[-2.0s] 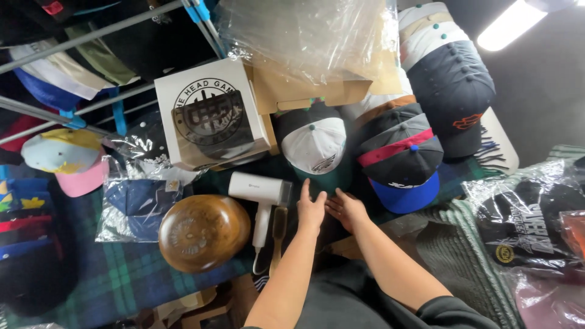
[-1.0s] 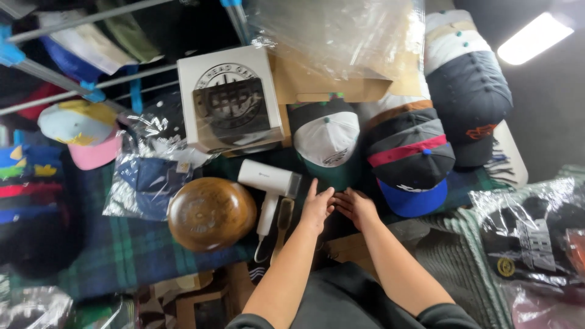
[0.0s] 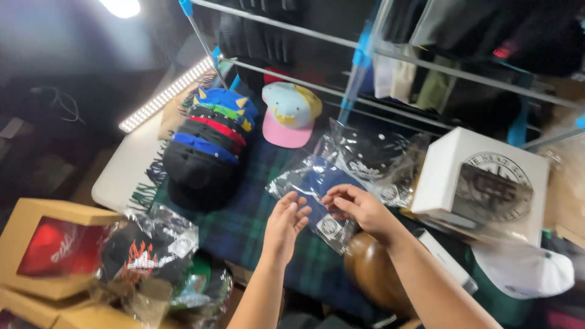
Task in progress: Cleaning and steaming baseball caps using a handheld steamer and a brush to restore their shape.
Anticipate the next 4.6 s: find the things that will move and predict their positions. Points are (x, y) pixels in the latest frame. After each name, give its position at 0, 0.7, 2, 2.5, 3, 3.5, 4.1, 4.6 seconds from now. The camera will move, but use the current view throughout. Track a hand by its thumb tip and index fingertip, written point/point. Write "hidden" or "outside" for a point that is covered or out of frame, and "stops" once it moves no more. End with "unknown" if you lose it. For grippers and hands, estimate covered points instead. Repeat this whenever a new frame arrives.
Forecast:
light blue and yellow cap with pink brim: (290, 112) (291, 107) (377, 269) (374, 268) (385, 276) (391, 276) (386, 279) (377, 274)
left hand: (295, 204)/(296, 194) (278, 125)/(277, 131) (335, 284)/(325, 279) (348, 309)/(336, 304) (348, 288)/(342, 258) (367, 243)/(372, 224) (382, 224)/(395, 227) (336, 289)/(336, 281)
right hand: (336, 199)/(329, 193) (307, 132)/(309, 131) (423, 241)/(419, 232) (444, 235)/(430, 235) (438, 283)/(436, 257) (439, 271)/(433, 246) (428, 256)/(417, 242) (407, 312)/(413, 326)

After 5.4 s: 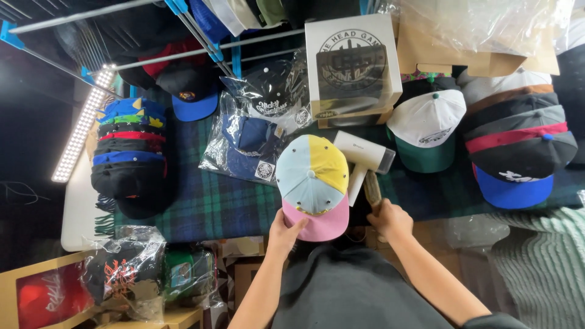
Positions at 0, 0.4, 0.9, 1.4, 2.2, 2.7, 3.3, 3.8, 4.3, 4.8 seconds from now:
wooden bristle brush: (375, 197) (396, 208) (303, 130) (273, 136) (265, 151) (258, 212) (315, 222) (300, 143) (280, 136) (268, 132)
left hand: (309, 219)/(293, 207) (295, 213)/(293, 207) (292, 215)/(291, 207) (292, 221)/(292, 212) stops
right hand: (367, 216)/(384, 211) (403, 224)/(405, 213) (336, 132)/(315, 127) (310, 127)/(290, 134) (278, 141)/(286, 136) (279, 203)/(280, 204) (338, 223)/(333, 222) (331, 162)/(320, 155) (301, 139)/(302, 141) (290, 137)/(295, 137)

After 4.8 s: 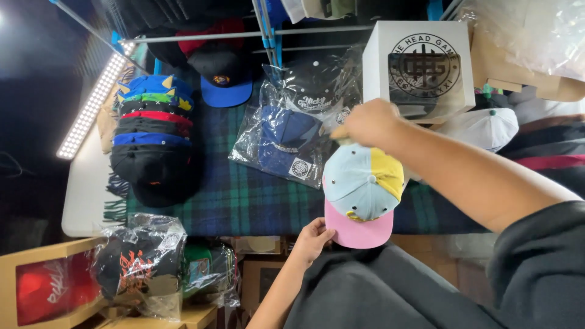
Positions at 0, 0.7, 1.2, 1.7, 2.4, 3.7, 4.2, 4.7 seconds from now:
wooden bristle brush: (341, 133) (382, 230) (372, 206) (388, 226) (418, 168) (424, 170) (441, 181) (424, 158)
left hand: (333, 230)/(334, 221) (336, 229)/(338, 216) (341, 223)/(339, 214) (338, 222)/(338, 214) (331, 207)/(328, 200) (408, 178)/(424, 168) (429, 182)/(431, 184) (421, 158)/(407, 149)
right hand: (355, 140)/(359, 141) (411, 236)/(390, 231) (382, 228)/(378, 213) (375, 243)/(403, 222) (423, 191)/(425, 173) (382, 227)/(381, 228) stops

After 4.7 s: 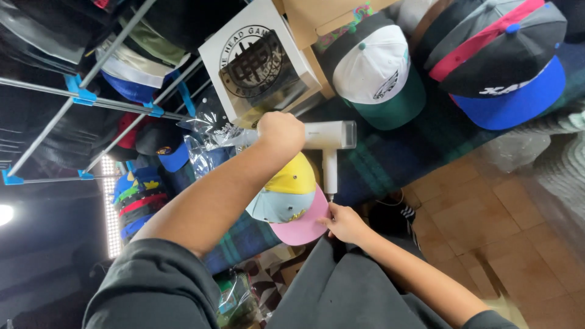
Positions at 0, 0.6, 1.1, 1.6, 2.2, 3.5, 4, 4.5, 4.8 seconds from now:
light blue and yellow cap with pink brim: (287, 196) (282, 196) (285, 189) (284, 193) (285, 192) (288, 191) (265, 201) (273, 197) (269, 199)
wooden bristle brush: (281, 161) (253, 147) (305, 196) (270, 189) (270, 181) (257, 199) (221, 188) (234, 179) (228, 210)
left hand: (306, 147)/(295, 144) (245, 152)/(244, 147) (279, 199)/(291, 190) (251, 208)/(263, 193) (255, 205)/(266, 190) (243, 220)/(244, 219) (222, 200)/(222, 186) (232, 189)/(237, 177) (225, 231)/(220, 214)
right hand: (319, 221)/(324, 220) (319, 219)/(326, 220) (318, 219)/(326, 217) (318, 219)/(326, 218) (318, 221)/(327, 219) (321, 200)/(326, 185) (277, 196)/(274, 166) (270, 167)/(270, 150) (266, 167)/(265, 152)

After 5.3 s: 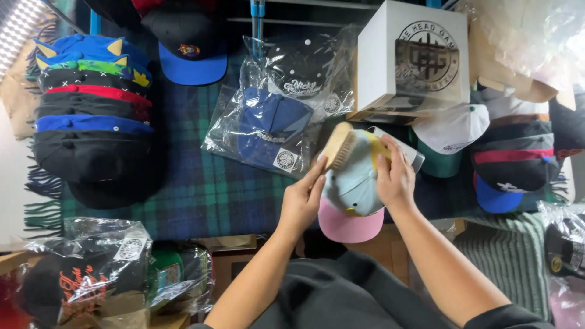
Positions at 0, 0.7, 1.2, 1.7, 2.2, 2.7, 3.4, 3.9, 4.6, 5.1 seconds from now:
light blue and yellow cap with pink brim: (354, 184) (367, 185) (355, 186) (354, 187) (359, 193) (362, 194) (362, 194) (365, 194) (363, 196) (375, 197)
wooden bristle brush: (333, 154) (319, 155) (317, 209) (308, 177) (316, 205) (400, 223) (361, 241) (376, 240) (374, 232) (380, 209)
left hand: (317, 176)/(315, 155) (322, 170)/(319, 155) (327, 230)/(313, 214) (313, 195)/(305, 179) (330, 222)/(314, 205) (403, 242)/(398, 224) (378, 258)/(369, 251) (393, 253)/(371, 244) (398, 242)/(369, 236) (396, 228)/(383, 215)
right hand: (381, 155)/(383, 139) (401, 158)/(392, 142) (356, 142)/(347, 130) (353, 145)/(346, 134) (360, 154)/(352, 143) (351, 162)/(345, 151) (354, 165)/(346, 153) (357, 161)/(347, 153) (356, 160)/(346, 152) (380, 144)/(360, 142)

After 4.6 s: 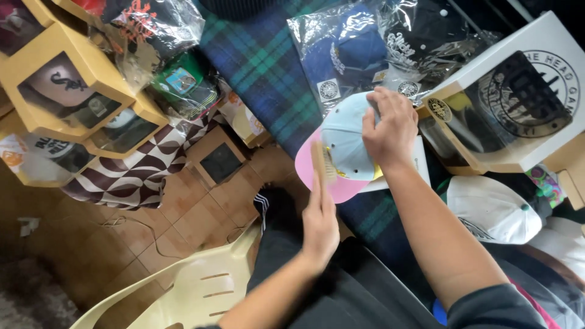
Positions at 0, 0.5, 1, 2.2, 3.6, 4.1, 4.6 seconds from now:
light blue and yellow cap with pink brim: (346, 147) (351, 146) (353, 151) (348, 143) (350, 150) (356, 142) (350, 149)
wooden bristle brush: (320, 169) (342, 148) (354, 86) (273, 165) (423, 157) (428, 142) (433, 125)
left hand: (327, 192)/(314, 173) (338, 179)/(338, 153) (343, 108)/(351, 93) (268, 186)/(273, 176) (406, 164)/(404, 165) (406, 190)/(412, 183) (423, 122)/(426, 125)
right hand: (371, 110)/(370, 97) (399, 98)/(387, 88) (416, 104)/(437, 74) (369, 105)/(375, 96) (337, 196)/(340, 197) stops

